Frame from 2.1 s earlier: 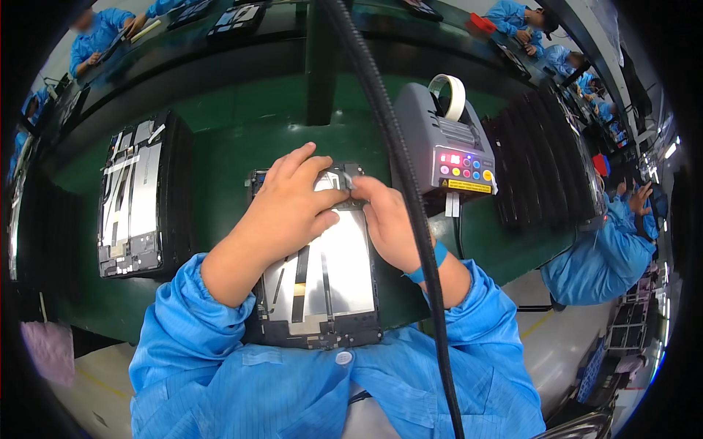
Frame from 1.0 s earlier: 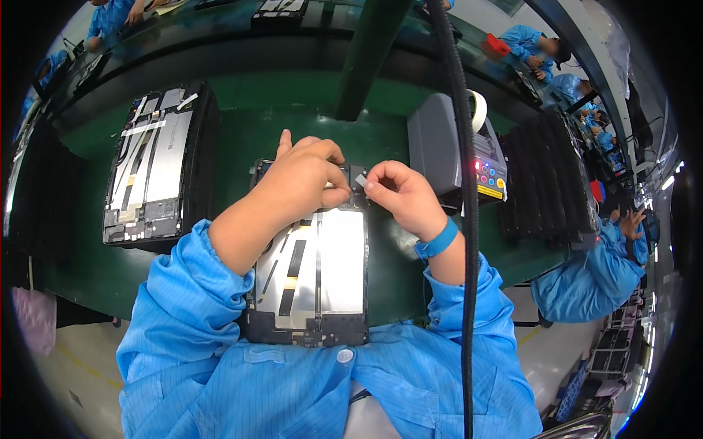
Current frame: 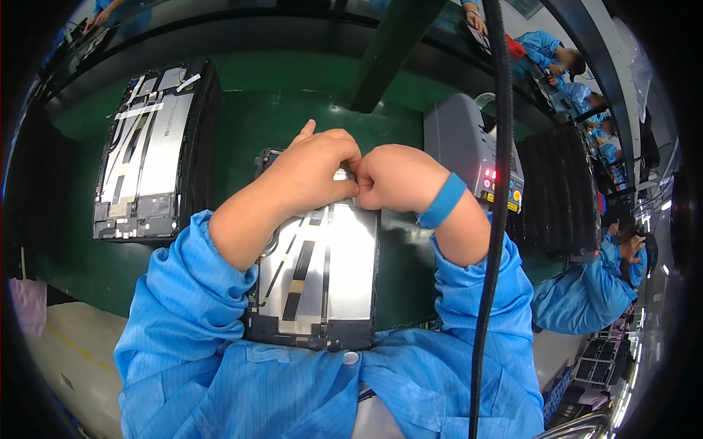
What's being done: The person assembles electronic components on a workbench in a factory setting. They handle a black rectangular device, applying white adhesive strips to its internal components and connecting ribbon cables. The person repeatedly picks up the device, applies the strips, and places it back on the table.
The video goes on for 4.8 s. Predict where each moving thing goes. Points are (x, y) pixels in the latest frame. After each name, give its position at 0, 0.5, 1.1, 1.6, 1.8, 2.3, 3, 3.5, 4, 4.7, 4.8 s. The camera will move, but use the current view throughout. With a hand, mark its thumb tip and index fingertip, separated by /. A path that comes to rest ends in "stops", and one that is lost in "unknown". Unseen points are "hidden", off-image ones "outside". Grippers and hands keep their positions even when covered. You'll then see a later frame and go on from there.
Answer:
white tape strip: (362, 198) (368, 196) (367, 198) (376, 192) hidden hidden hidden (363, 196) stops
left hand: (350, 183)/(353, 170) (334, 211)/(348, 199) (336, 213)/(342, 201) (343, 207)/(365, 193) (338, 206)/(366, 193) (337, 206)/(365, 188) (325, 204)/(360, 190) (301, 225)/(332, 196) (258, 288)/(246, 235) (277, 307)/(245, 239) (276, 308)/(245, 239)
right hand: (358, 202)/(371, 196) (373, 196)/(375, 186) (378, 189)/(381, 193) (378, 182)/(377, 190) (375, 188)/(376, 193) (403, 189)/(403, 185) (509, 195)/(504, 203) (504, 229)/(497, 229) (375, 217)/(382, 187) (353, 268)/(378, 223) (353, 269)/(379, 222)

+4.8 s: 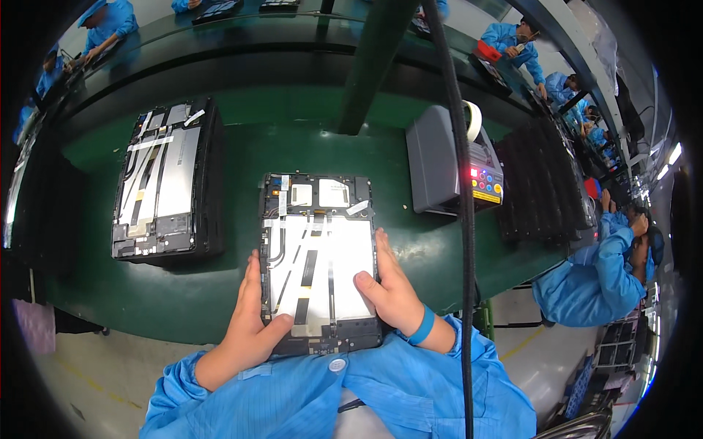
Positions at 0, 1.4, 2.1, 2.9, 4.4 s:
black tablet assembly with silver panel: (319, 263) (151, 170) (157, 175) stops
white tape strip: (358, 207) (184, 112) (191, 111) stops
white tape strip: hidden (462, 211) (333, 302) (287, 195) (293, 212)
white tape strip: hidden (467, 213) (351, 300) (295, 183) (300, 179)
left hand: (287, 317)/(254, 256) (108, 201)/(108, 171) (343, 314)/(341, 293) (289, 241)/(283, 218) (290, 240)/(287, 218)
right hand: (356, 276)/(375, 232) (454, 233)/(449, 227) (353, 310)/(352, 311) (306, 215)/(303, 194) (298, 200)/(302, 198)

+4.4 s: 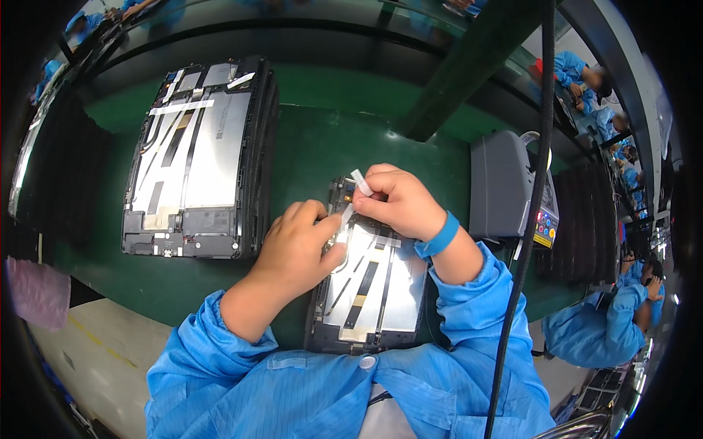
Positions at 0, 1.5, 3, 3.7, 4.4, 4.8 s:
white tape strip: (346, 216) (358, 196) stops
white tape strip: (361, 182) hidden (425, 175) (422, 186) (424, 194) (408, 227)
left hand: (336, 246)/(337, 222) (353, 272)/(356, 231) (387, 258)/(410, 228) (386, 246)/(407, 220) (388, 245)/(412, 219) (391, 233)/(405, 215)
right hand: (354, 204)/(357, 201) (370, 276)/(365, 259) (414, 221)/(425, 181) (424, 203)/(429, 195) (423, 219)/(428, 203) (418, 222)/(419, 221)

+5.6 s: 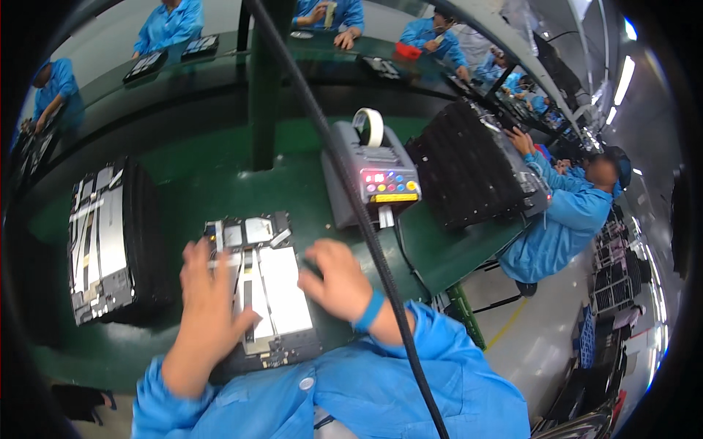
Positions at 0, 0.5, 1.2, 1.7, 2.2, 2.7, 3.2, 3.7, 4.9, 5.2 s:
black tablet assembly with silver panel: (264, 294) (163, 266) (95, 244) stops
stack of black tablet assemblies: (470, 162) (470, 162) (470, 162) (452, 166) (452, 171) (456, 205) (490, 180) (290, 257) (282, 304) (282, 304)
white tape strip: (219, 235) (103, 174) hidden hidden hidden hidden hidden hidden hidden hidden
white tape strip: (280, 237) (197, 163) hidden hidden hidden hidden hidden (115, 177) stops
white tape strip: hidden hidden hidden (377, 220) (377, 220) (377, 220) (377, 220) (377, 220) (289, 313) (251, 283)
white tape strip: hidden hidden hidden (384, 220) (384, 220) (384, 220) (384, 220) (384, 220) (323, 257) (299, 271)
left hand: (247, 316)/(220, 260) (179, 369)/(103, 282) (189, 376)/(159, 284) (444, 258)/(429, 229) (456, 250)/(416, 211) (449, 236)/(412, 210) (501, 195)/(432, 164) (194, 287)/(241, 255) (287, 345)/(270, 318) (268, 324)/(261, 319)
right hand: (297, 280)/(310, 251) (224, 308)/(227, 237) (331, 303)/(312, 255) (499, 206)/(481, 199) (490, 208)/(475, 196) (511, 213)/(493, 204) (561, 184)/(539, 165) (402, 281)/(335, 241) (308, 319)/(306, 316) (288, 318)/(279, 288)

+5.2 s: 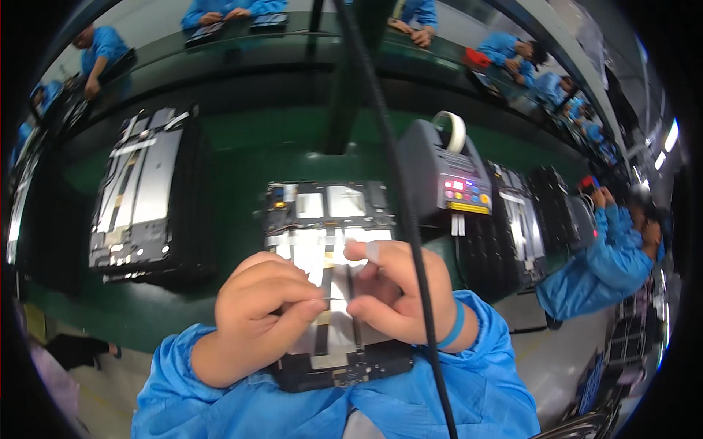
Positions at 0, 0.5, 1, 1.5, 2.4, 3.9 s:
white tape strip: (317, 256) (266, 189) (255, 179) (285, 208) (286, 203) (298, 193)
white tape strip: (372, 254) (290, 181) (269, 164) (292, 194) (306, 176) hidden
left hand: (323, 305)/(318, 298) (272, 243)/(271, 222) (271, 245)/(275, 224) (274, 240)/(286, 212) (276, 240)/(288, 215) (373, 272)/(375, 229)
right hand: (348, 302)/(347, 268) (304, 225)/(298, 197) (290, 196)/(282, 178) (300, 201)/(300, 194) (298, 190)/(312, 190) (416, 245)/(416, 244)

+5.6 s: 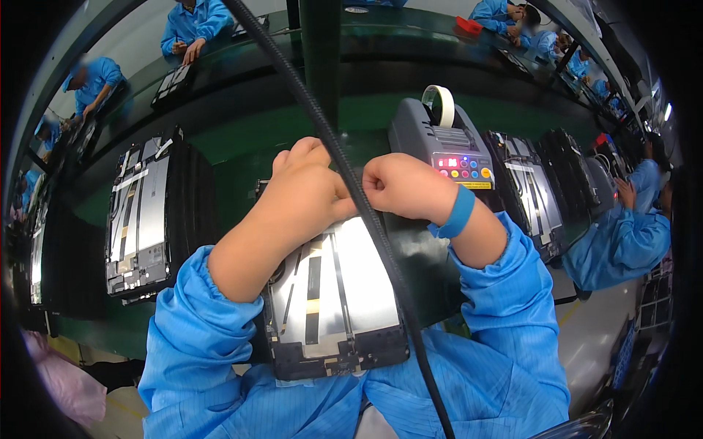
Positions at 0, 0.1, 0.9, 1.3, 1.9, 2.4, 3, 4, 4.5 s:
black tablet assembly with silver panel: (330, 277) (330, 277) (258, 258) (133, 200) (130, 209) stops
white tape strip: hidden hidden (167, 165) (105, 155) (109, 157) stops
white tape strip: hidden hidden (299, 146) (151, 139) stops
white tape strip: hidden hidden (455, 207) (455, 207) (455, 207) hidden hidden (248, 206) (261, 220)
white tape strip: hidden hidden (463, 207) (463, 207) (463, 207) (348, 301) (302, 215) (257, 184) (270, 174)
left hand: (353, 202)/(344, 198) (350, 207)/(346, 194) (180, 323)/(155, 229) (95, 223)/(98, 185) (116, 294)/(102, 250) (323, 323)/(325, 303) (280, 262)/(270, 237) (271, 252)/(266, 230) (272, 252)/(277, 224)
right hand: (362, 196)/(372, 193) (361, 193)/(374, 188) (339, 317)/(341, 213) (332, 305)/(333, 220) (461, 212)/(455, 218) (362, 304)/(361, 302) (306, 246)/(316, 239) (287, 212)/(280, 196) (291, 203)/(293, 194)

